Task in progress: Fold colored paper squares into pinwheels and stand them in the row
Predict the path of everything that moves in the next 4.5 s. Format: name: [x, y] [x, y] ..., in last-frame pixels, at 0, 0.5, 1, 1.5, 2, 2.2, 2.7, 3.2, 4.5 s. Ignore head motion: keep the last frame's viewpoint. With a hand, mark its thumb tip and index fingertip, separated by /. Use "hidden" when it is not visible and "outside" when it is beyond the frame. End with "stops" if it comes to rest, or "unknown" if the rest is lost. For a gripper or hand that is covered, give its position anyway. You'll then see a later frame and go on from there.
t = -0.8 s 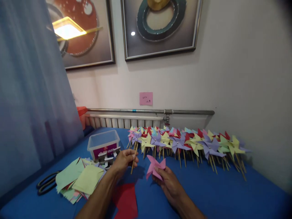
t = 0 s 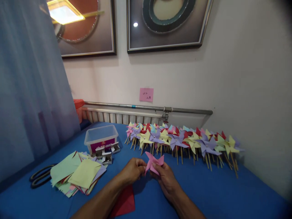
right hand: [152, 161]/[152, 161] [152, 161]/[152, 161] [153, 162]/[153, 162] [153, 161]/[153, 159] [153, 161]/[153, 160] [153, 161]/[153, 159] [154, 161]/[154, 159] [154, 160]/[154, 159] [157, 159]/[156, 157]

